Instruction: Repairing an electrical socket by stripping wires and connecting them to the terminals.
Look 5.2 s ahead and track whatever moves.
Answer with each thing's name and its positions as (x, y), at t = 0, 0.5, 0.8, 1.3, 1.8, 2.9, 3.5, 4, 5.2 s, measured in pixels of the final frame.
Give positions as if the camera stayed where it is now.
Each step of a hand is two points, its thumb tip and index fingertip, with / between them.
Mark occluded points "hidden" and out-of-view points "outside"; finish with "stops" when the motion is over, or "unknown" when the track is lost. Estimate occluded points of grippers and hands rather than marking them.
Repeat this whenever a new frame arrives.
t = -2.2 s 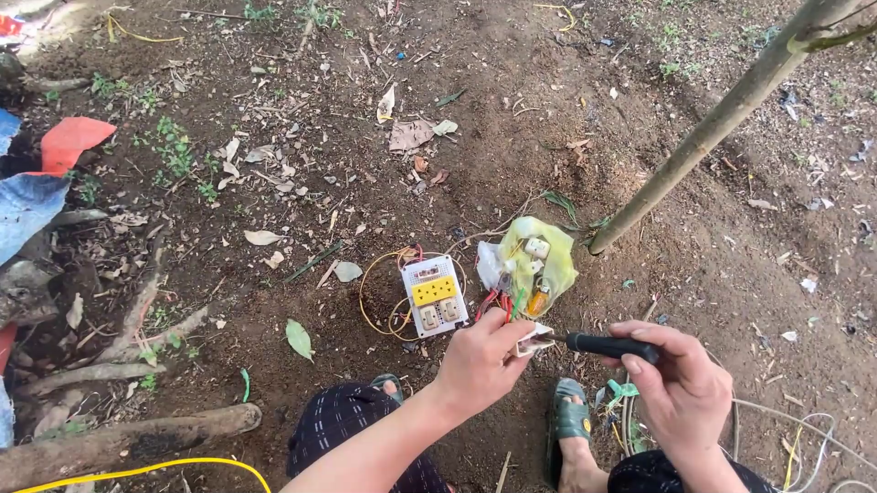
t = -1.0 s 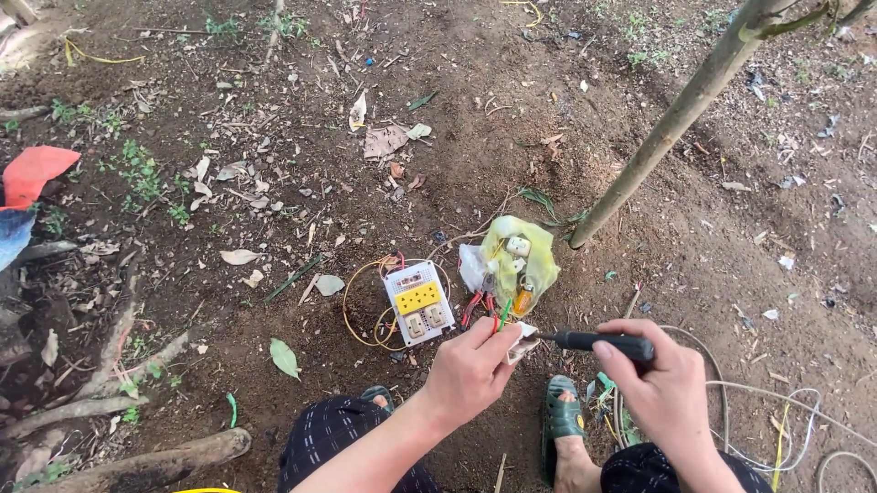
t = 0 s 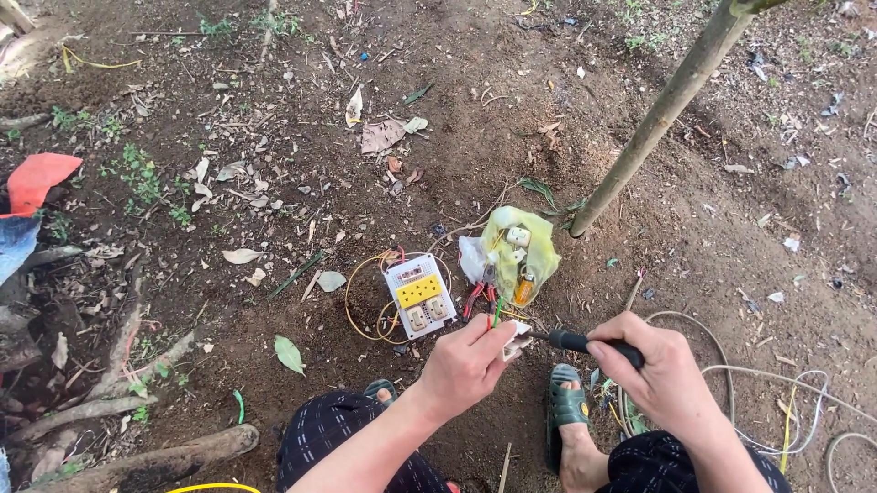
black-handled screwdriver: (582, 344) (577, 327) (577, 341) (575, 343) (573, 344) (577, 348) (559, 363) (626, 368) (588, 335)
right hand: (593, 351)/(593, 348) (591, 350)/(602, 329) (597, 361)/(623, 335) (599, 372)/(611, 338) (605, 370)/(601, 337) (590, 378)/(621, 347) (578, 389)/(592, 365) (636, 357)/(643, 336) (553, 339)/(559, 299)

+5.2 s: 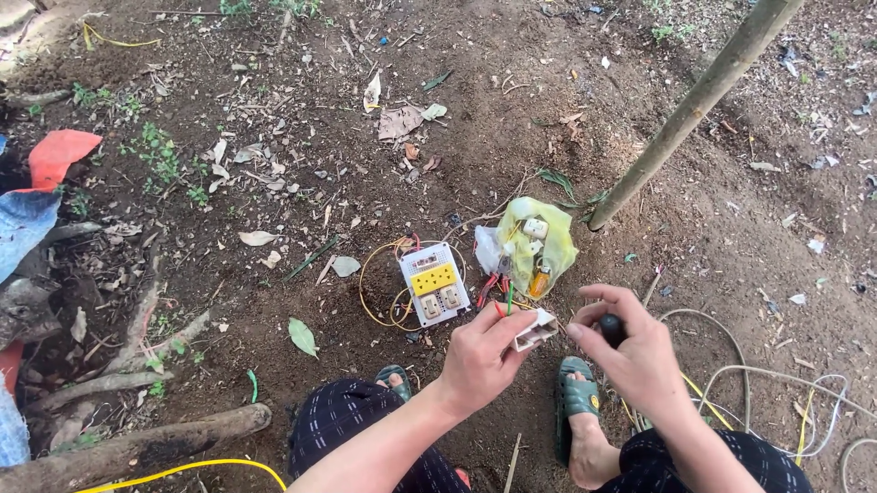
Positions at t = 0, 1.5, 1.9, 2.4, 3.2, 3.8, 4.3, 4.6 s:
black-handled screwdriver: (611, 330) (660, 344) (577, 367) (609, 364) (575, 368) (556, 363) stops
small white socket: (534, 330) (523, 334) (522, 337) (521, 335) (520, 336) (520, 335) (514, 334) (510, 335)
grey cable with red and green wire ends: (504, 304) (494, 301) (496, 304) (495, 303) (494, 305) (492, 307) stops
left hand: (528, 340)/(535, 313) (524, 345)/(529, 319) (522, 350)/(530, 322) (522, 349)/(531, 321) (521, 350)/(528, 320) (512, 348)/(524, 319) (507, 348)/(518, 317) (504, 347)/(515, 319)
right hand: (574, 332)/(582, 291) (666, 347)/(646, 319) (570, 397)/(576, 357) (600, 381)/(611, 357) (565, 381)/(571, 360) (544, 381)/(565, 351) (540, 393)/(553, 356) (550, 371)/(577, 372)

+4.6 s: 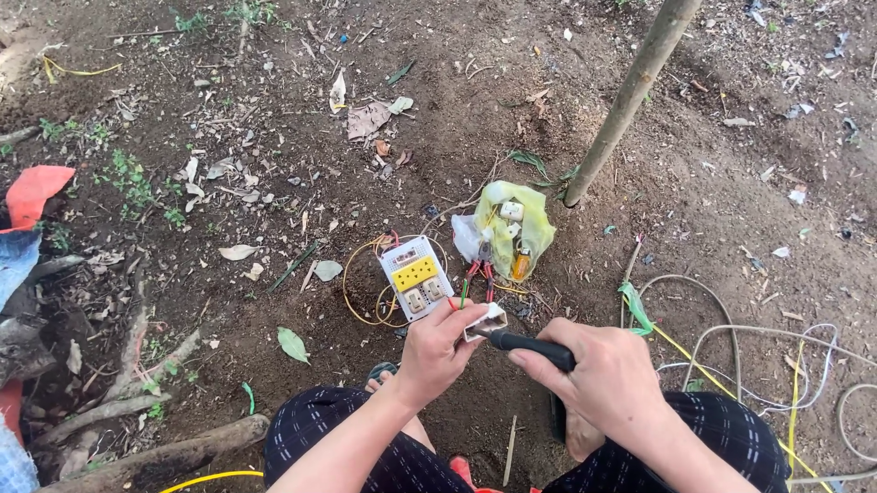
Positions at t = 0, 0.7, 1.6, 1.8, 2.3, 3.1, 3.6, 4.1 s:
black-handled screwdriver: (525, 346) (518, 341) (501, 352) (507, 351) (504, 346) (507, 345) (511, 346) (547, 337)
right hand: (523, 355)/(550, 353) (514, 359)/(527, 323) (517, 381)/(516, 348) (502, 386)/(519, 350) (512, 376)/(500, 348) (518, 376)/(509, 350) (522, 374)/(509, 343) (564, 364)/(557, 334)

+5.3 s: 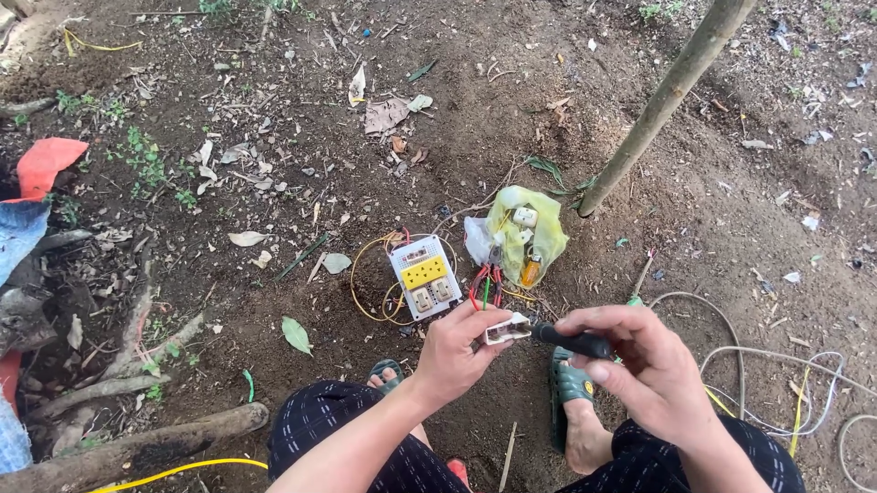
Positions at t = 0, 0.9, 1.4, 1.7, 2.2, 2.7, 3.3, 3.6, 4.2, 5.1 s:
black-handled screwdriver: (565, 340) (565, 337) (631, 333) (577, 310) (544, 325) (565, 323) (561, 344) (545, 363) (555, 352) (549, 372)
small white socket: (507, 329) (509, 327) (511, 333) (512, 351) (515, 366) (475, 322) (489, 324) (502, 338) (489, 323) (467, 336)
grey cable with red and green wire ends: (481, 297) (484, 295) (485, 299) (492, 308) (504, 311) (550, 288) (537, 312) (525, 325) (523, 325) (505, 350)
left hand: (505, 341)/(510, 312) (507, 339)/(511, 311) (508, 347)/(517, 320) (511, 366)/(523, 339) (514, 383)/(526, 358) (479, 344)/(486, 314) (487, 336)/(484, 332) (499, 346)/(495, 345) (481, 338)/(485, 326) (451, 346)/(454, 333)
right hand: (587, 367)/(586, 324) (570, 360)/(585, 333) (679, 322)/(682, 299) (539, 303)/(534, 279) (510, 324)/(502, 319) (551, 292)/(548, 299) (541, 320)/(528, 315) (527, 328)/(517, 341) (525, 333)/(521, 344) (509, 363)/(513, 361)

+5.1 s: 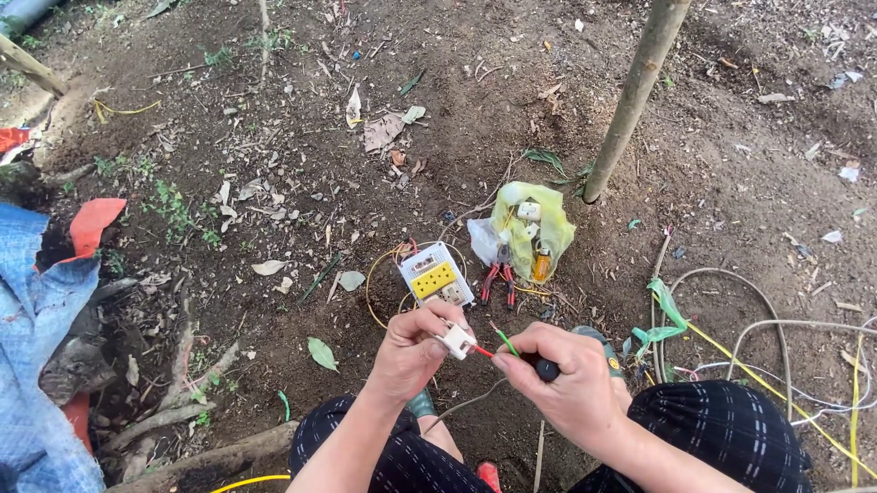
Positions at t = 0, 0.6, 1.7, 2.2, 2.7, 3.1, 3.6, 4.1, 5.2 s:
black-handled screwdriver: (541, 367) (552, 341) (634, 312) (597, 374) (573, 364) (569, 360) (568, 354) (560, 342) (563, 345)
small white socket: (456, 340) (500, 372) (515, 354) (511, 348) stops
grey cable with red and green wire ends: (496, 349) (515, 319) (495, 351) stops
left hand: (441, 352)/(443, 338) (500, 386)/(501, 380) (506, 361)/(508, 356) (499, 356)/(498, 352) stops
right hand: (501, 362)/(505, 360) (518, 332)/(516, 337) (626, 313)/(620, 294) (586, 397)/(610, 347) (555, 389)/(582, 360) (547, 385)/(580, 350) (558, 384)/(559, 343) (575, 374)/(584, 315) (583, 371)/(575, 338)

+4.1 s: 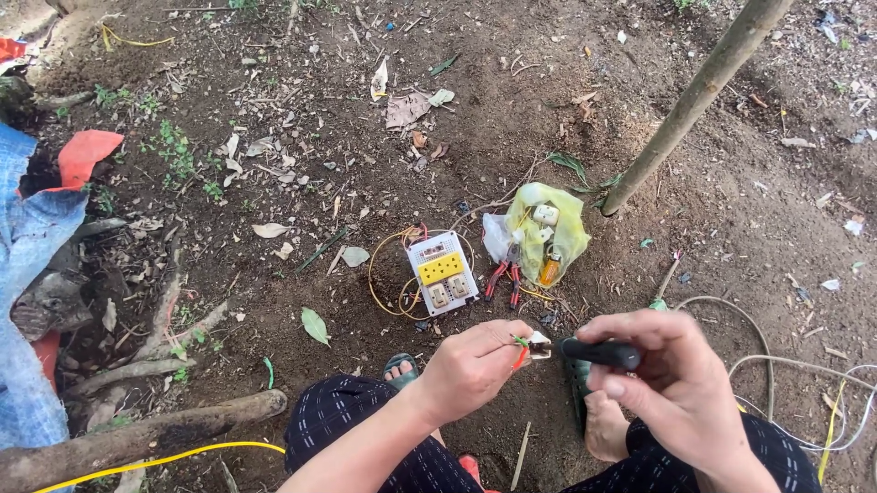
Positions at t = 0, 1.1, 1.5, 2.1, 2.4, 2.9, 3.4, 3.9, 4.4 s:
black-handled screwdriver: (593, 352) (594, 356) (594, 355) (591, 353) (592, 350) (587, 350) (663, 341) (641, 339) (567, 366)
small white socket: (539, 346) (540, 348) (539, 348) (538, 347) (538, 348) (537, 347) (539, 351) (540, 355) (516, 348)
grey cable with red and green wire ends: (521, 348) (522, 350) (523, 349) (523, 349) (523, 348) (523, 347) (521, 349) (522, 357) (527, 366)
left hand: (524, 350)/(520, 348) (524, 352)/(522, 348) (524, 352)/(522, 348) (522, 351)/(520, 347) (524, 350)/(520, 348) (522, 351)/(520, 347) (526, 357)/(524, 353) (525, 361)/(521, 357) (532, 379)/(530, 371)
right hand: (604, 387)/(623, 329) (613, 385)/(610, 350) (621, 377)/(611, 342) (622, 378)/(619, 323) (620, 365)/(606, 331) (610, 370)/(587, 331) (681, 324)/(664, 296) (603, 356)/(607, 331) (526, 382)/(526, 373)

